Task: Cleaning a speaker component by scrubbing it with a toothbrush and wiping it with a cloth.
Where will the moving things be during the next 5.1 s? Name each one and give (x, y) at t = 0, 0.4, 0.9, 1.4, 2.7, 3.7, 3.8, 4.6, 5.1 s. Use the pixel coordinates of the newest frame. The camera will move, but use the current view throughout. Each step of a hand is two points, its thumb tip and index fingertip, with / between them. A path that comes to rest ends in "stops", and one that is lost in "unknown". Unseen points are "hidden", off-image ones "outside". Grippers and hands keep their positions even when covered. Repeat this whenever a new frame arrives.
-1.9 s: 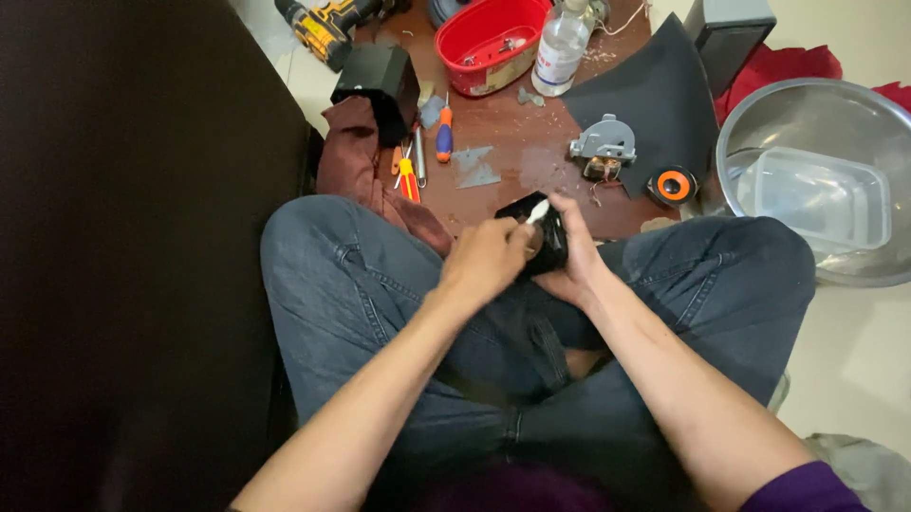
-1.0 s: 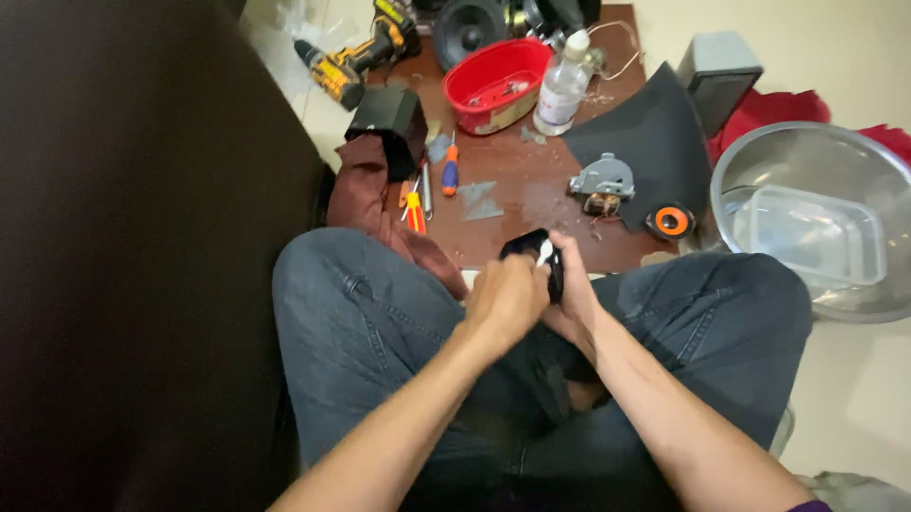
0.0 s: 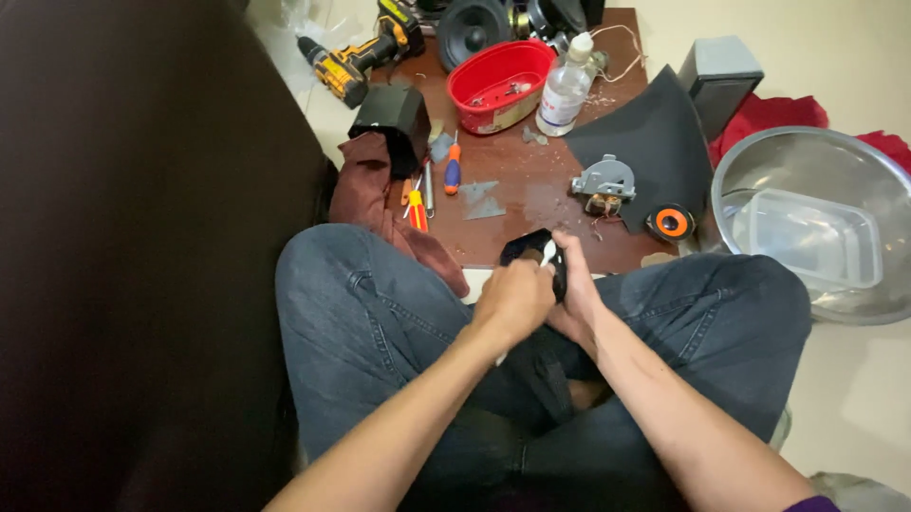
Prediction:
black plastic speaker frame: (537, 260) (535, 262) (541, 258) (536, 258) (559, 256) stops
white and teal toothbrush: (528, 294) (533, 307) (537, 316) (535, 320) (511, 277) (476, 271) (488, 276) (485, 278) (472, 288)
left hand: (551, 270)/(538, 289) (557, 278)/(539, 299) (563, 290)/(549, 311) (560, 290)/(550, 316) (558, 278)/(536, 289) (517, 272)/(491, 283) (533, 282)/(503, 292) (532, 277)/(508, 294) (508, 272)/(487, 291)
right hand: (562, 234)/(536, 260) (563, 224)/(538, 253) (568, 219)/(539, 246) (564, 225)/(538, 234) (601, 226)/(560, 219) (608, 220)/(562, 218) (608, 218)/(562, 220) (605, 218)/(562, 221) (602, 219)/(570, 226)

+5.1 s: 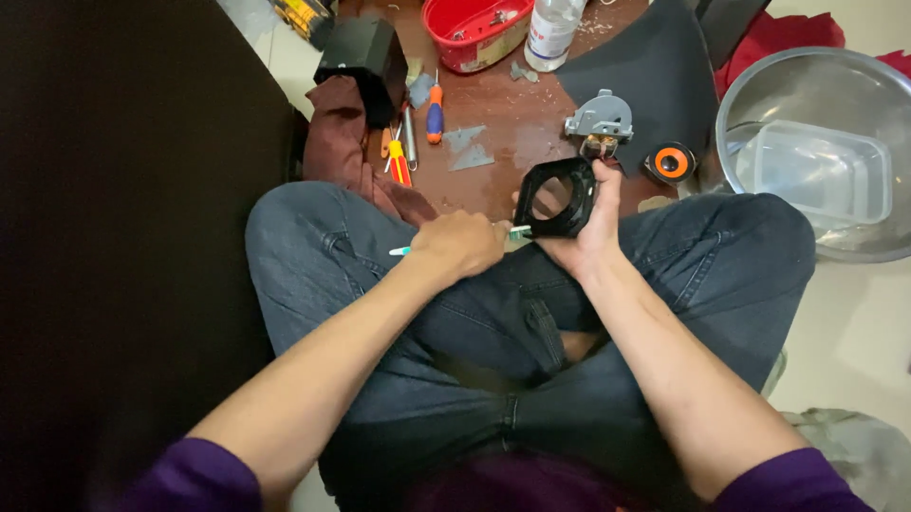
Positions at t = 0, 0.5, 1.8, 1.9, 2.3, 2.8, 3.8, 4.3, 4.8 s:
white and teal toothbrush: (461, 240) (479, 256) (473, 245) (472, 247) (469, 248) (478, 226) (502, 250) (487, 261) (479, 241)
left hand: (499, 222)/(477, 243) (529, 230)/(505, 250) (498, 241)/(498, 248) (495, 242)/(496, 250) (490, 239)/(486, 246) (502, 232)/(499, 233) (514, 240)/(518, 253) (495, 252)/(505, 261) (481, 235)/(492, 212)
right hand: (600, 158)/(565, 168) (575, 164)/(561, 180) (574, 158)/(549, 177) (578, 154)/(549, 172) (581, 156)/(551, 177) (598, 153)/(563, 170) (602, 150)/(556, 170) (596, 155)/(554, 170) (608, 156)/(560, 178)

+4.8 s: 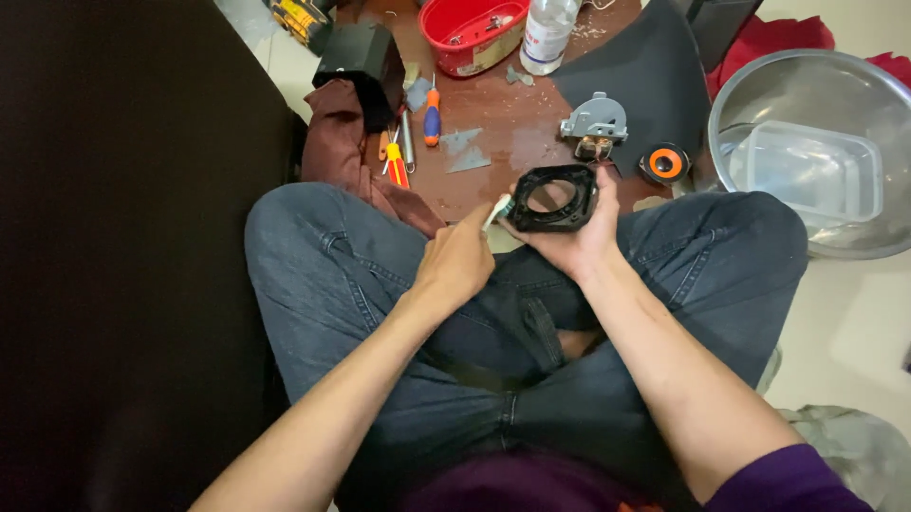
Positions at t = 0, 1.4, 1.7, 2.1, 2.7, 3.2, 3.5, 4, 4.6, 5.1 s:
black plastic speaker frame: (552, 199) (536, 209) (536, 206) (537, 207) (541, 194) (537, 209) (527, 215) (530, 220) (520, 217) (528, 224)
white and teal toothbrush: (475, 242) (490, 252) (494, 263) (490, 246) (469, 237) (484, 235) (493, 226) (497, 228) (514, 233) (502, 229)
left hand: (477, 235)/(488, 213) (491, 252)/(499, 218) (497, 261)/(506, 235) (492, 245)/(496, 213) (476, 230)/(476, 202) (487, 236)/(488, 207) (498, 227)/(500, 194) (500, 234)/(507, 201) (523, 239)/(537, 203) (504, 241)/(519, 200)
right hand: (602, 158)/(555, 179) (570, 152)/(538, 188) (567, 148)/(539, 185) (573, 152)/(539, 192) (565, 156)/(535, 173) (604, 161)/(544, 185) (566, 182)/(530, 198) (562, 185)/(524, 200) (557, 189)/(529, 206) (551, 193)/(520, 206)

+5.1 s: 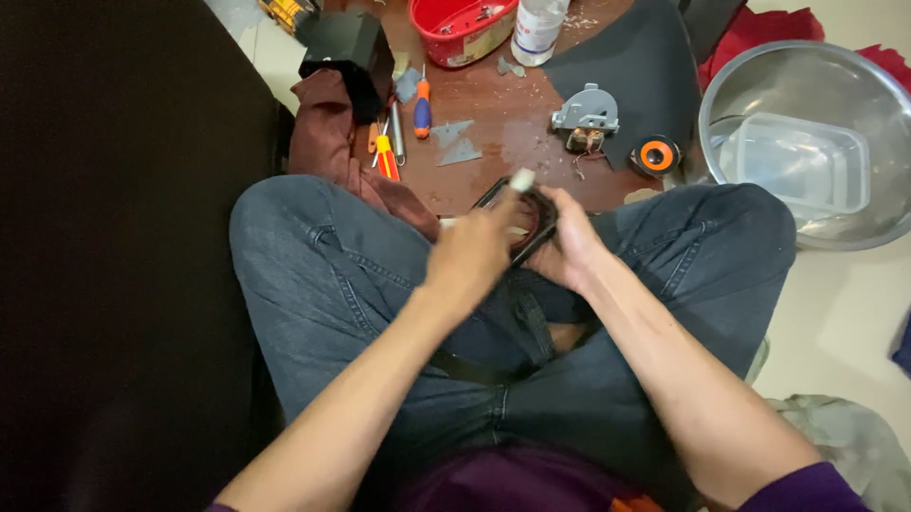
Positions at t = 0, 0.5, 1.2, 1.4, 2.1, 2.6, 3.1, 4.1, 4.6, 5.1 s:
black plastic speaker frame: (521, 218) (516, 202) (530, 188) (509, 216) (520, 200) (516, 200) (511, 210) (520, 211) stops
white and teal toothbrush: (495, 222) (503, 221) (467, 201) (465, 203) (467, 213) (501, 230) (475, 225) (484, 222) (476, 227) (495, 222)
left hand: (498, 235)/(512, 193) (507, 228)/(525, 198) (465, 202)/(472, 176) (468, 208)/(471, 179) (472, 209)/(475, 189) (505, 238)/(522, 205) (482, 226)/(488, 200) (495, 220)/(503, 198) (484, 224)/(494, 212) (503, 223)/(510, 200)
right hand: (545, 186)/(513, 199) (552, 177)/(512, 190) (519, 185)/(534, 184) (511, 221)/(525, 193) (534, 211)/(545, 195) (538, 213)/(545, 191) (521, 213)/(535, 199) (526, 207)/(539, 199) stops

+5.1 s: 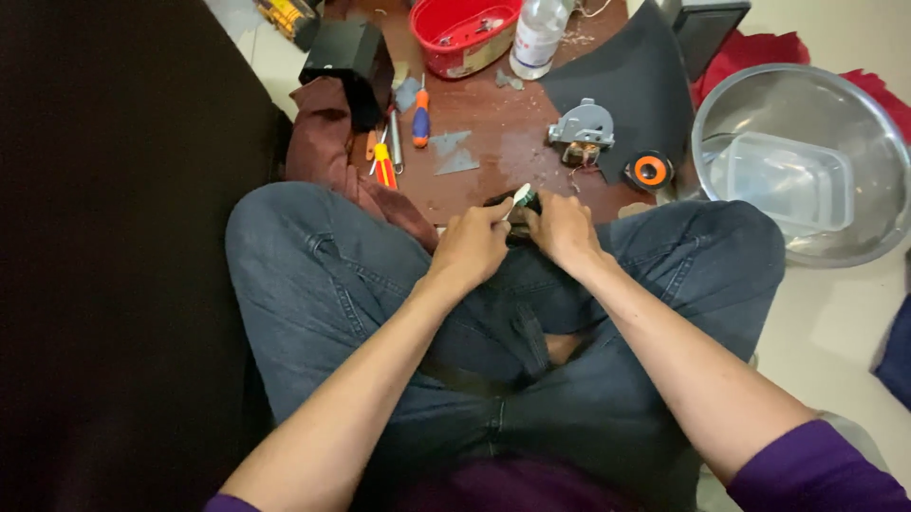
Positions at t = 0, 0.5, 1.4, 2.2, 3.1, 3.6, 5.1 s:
black plastic speaker frame: (520, 215) (520, 218) (525, 197) (535, 189) (511, 195) (508, 196) (514, 203)
white and teal toothbrush: (495, 226) (473, 235) (476, 198) (468, 189) (464, 194) (475, 219) (466, 220)
left hand: (504, 228)/(510, 206) (483, 228)/(491, 221) (488, 189)/(500, 172) (476, 178)/(481, 166) (467, 189)/(477, 167) (484, 207)/(501, 178) (477, 210)/(487, 187)
right hand: (527, 216)/(539, 205) (525, 214)/(540, 204) (515, 193)/(538, 193) (528, 176)/(538, 174) (522, 210)/(528, 200) (523, 208)/(522, 183) (523, 213)/(534, 205)

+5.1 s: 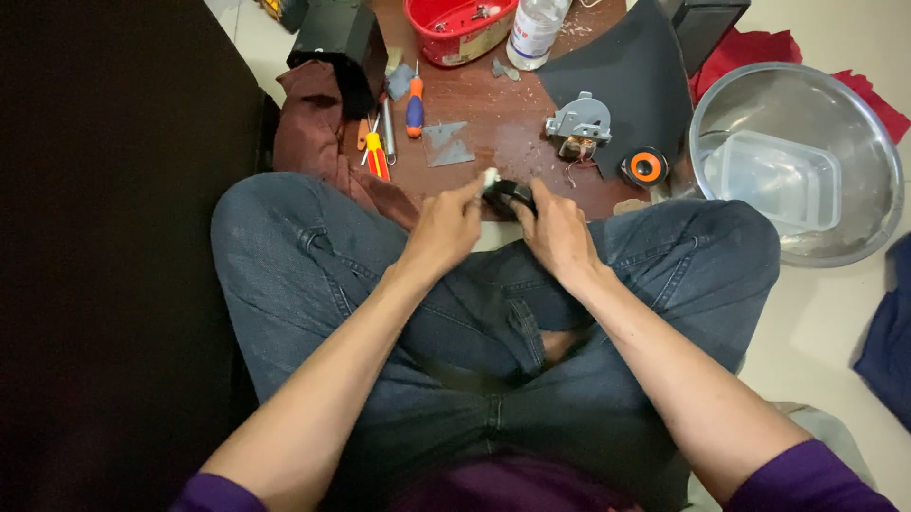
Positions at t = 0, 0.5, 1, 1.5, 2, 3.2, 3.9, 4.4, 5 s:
white and teal toothbrush: (461, 215) (441, 190) (449, 194) (444, 193) (404, 186) (443, 219) (464, 214) stops
left hand: (474, 204)/(484, 181) (471, 184)/(475, 177) (478, 201)/(483, 188) (480, 194)/(482, 188) (430, 150)/(431, 178) (454, 193)/(461, 194) (472, 210)/(474, 198) (472, 213)/(479, 202) (466, 210)/(469, 204)

